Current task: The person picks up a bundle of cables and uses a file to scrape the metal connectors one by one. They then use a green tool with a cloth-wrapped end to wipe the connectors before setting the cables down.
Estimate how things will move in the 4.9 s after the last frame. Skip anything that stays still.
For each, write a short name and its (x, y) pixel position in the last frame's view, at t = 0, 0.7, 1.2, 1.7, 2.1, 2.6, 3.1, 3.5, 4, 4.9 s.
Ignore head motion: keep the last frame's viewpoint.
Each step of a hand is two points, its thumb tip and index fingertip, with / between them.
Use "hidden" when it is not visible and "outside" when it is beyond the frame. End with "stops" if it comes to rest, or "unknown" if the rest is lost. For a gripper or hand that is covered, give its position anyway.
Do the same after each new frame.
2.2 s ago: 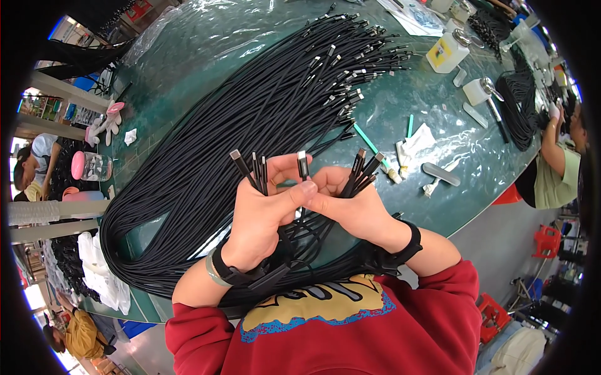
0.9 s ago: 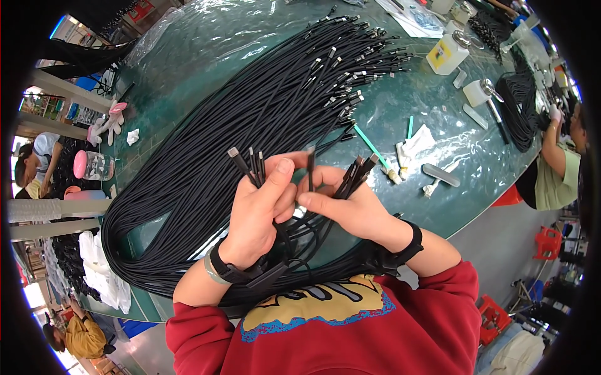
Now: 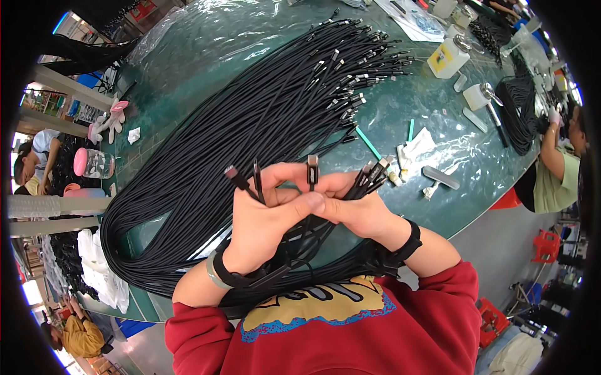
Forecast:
small bundle of black USB cables: (302, 239) (303, 241) (307, 236) (307, 236) (304, 241) (304, 243) (304, 244) (301, 247) (303, 246) (298, 269)
left hand: (304, 188)/(307, 167) (313, 191)/(312, 171) (291, 170)/(311, 157) (282, 162)/(301, 152) (303, 181)/(303, 160) (306, 187)/(316, 161) (306, 173)/(310, 151) (315, 199)/(308, 160) (309, 196)/(309, 158) (347, 236)/(346, 216)
right hand: (315, 201)/(303, 200) (303, 214)/(311, 210) (304, 201)/(313, 203) (308, 197)/(309, 199) (305, 206)/(305, 208) (304, 215)/(315, 210) (305, 208)/(304, 208) (313, 217)/(311, 224) (308, 217)/(323, 215) (320, 215)/(331, 207)

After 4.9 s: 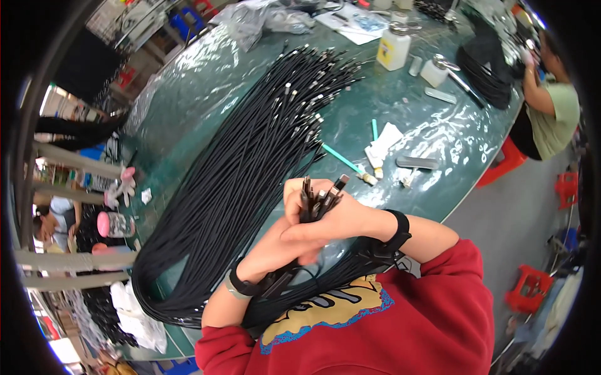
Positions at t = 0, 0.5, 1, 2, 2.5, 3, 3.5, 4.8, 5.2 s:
small bundle of black USB cables: (286, 274) (308, 291) (307, 292) (305, 278) (313, 282) stops
gray flat file: (416, 163) (416, 163) (416, 163) (341, 219) (336, 211) (352, 199) (331, 206) (334, 178) (333, 206)
left hand: (325, 239)/(324, 222) (335, 233)/(339, 242) (323, 223)/(330, 218) (328, 233)/(329, 227) (335, 235)/(335, 230) (325, 219)/(334, 224) (327, 225)/(335, 232) (336, 234)/(337, 232) (335, 236)/(330, 227)
right hand: (291, 225)/(300, 217) (308, 206)/(290, 177) (415, 161)/(412, 149) (347, 217)/(332, 202) (339, 205)/(328, 190) (355, 189)/(342, 175) (336, 209)/(324, 191) (338, 179)/(329, 164) (336, 208)/(327, 190)

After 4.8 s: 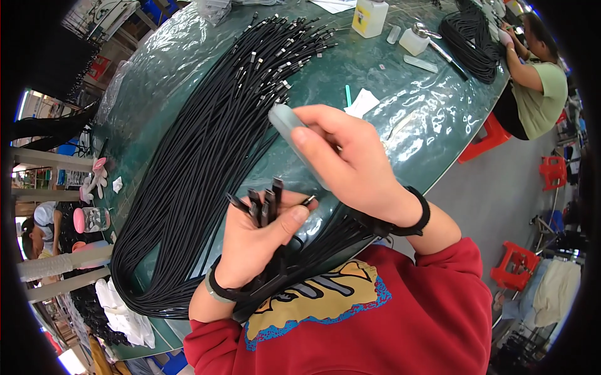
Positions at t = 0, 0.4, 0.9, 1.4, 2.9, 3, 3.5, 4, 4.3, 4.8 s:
small bundle of black USB cables: (282, 261) (283, 263) (278, 258) (267, 264) (273, 268) (274, 266) (286, 268) (287, 267) (283, 265) (278, 268)
gray flat file: (299, 142) (298, 175) (318, 179) (328, 180) (320, 167) (330, 174) (293, 169) (284, 137) (293, 170) (321, 157)
left hand: (305, 208)/(307, 205) (304, 210)/(299, 200) (283, 190)/(296, 208) (269, 190)/(288, 209) (298, 217)/(312, 210) (298, 217)/(307, 208) (306, 217)/(302, 199) (307, 217)/(305, 201) (302, 215)/(300, 200) (295, 211)/(291, 197)
right hand: (303, 144)/(293, 128) (302, 177)/(290, 157) (318, 177)/(309, 151) (330, 189)/(318, 166) (322, 158)/(310, 137) (331, 166)/(319, 146) (297, 175)/(286, 152) (294, 141)/(285, 122) (297, 165)/(289, 143) (319, 151)/(312, 136)

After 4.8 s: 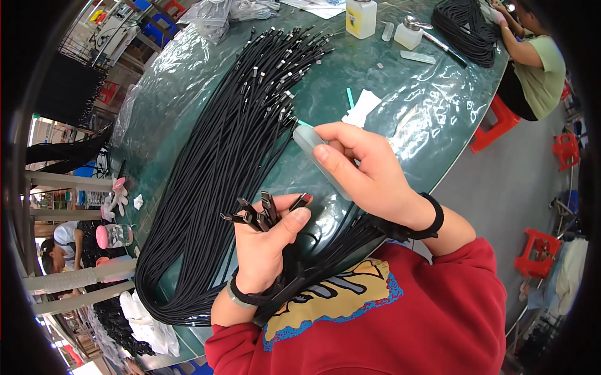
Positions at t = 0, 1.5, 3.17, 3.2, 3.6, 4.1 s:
gray flat file: (321, 159) (379, 156) (371, 155) stops
left hand: (304, 212)/(300, 200) (291, 191)/(300, 178) (289, 204)/(300, 189) stops
right hand: (320, 154)/(313, 141) (385, 149)/(378, 139) (333, 203)/(331, 190) (329, 205)/(329, 193) (324, 204)/(324, 197) (323, 203)/(325, 197)

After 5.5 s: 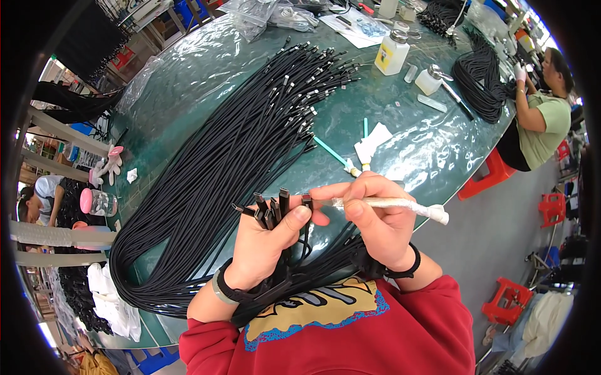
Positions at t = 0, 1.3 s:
blade tool with white cloth-wrapped handle: (385, 202) (377, 215)
left hand: (304, 210)/(310, 198) (311, 217)/(299, 206)

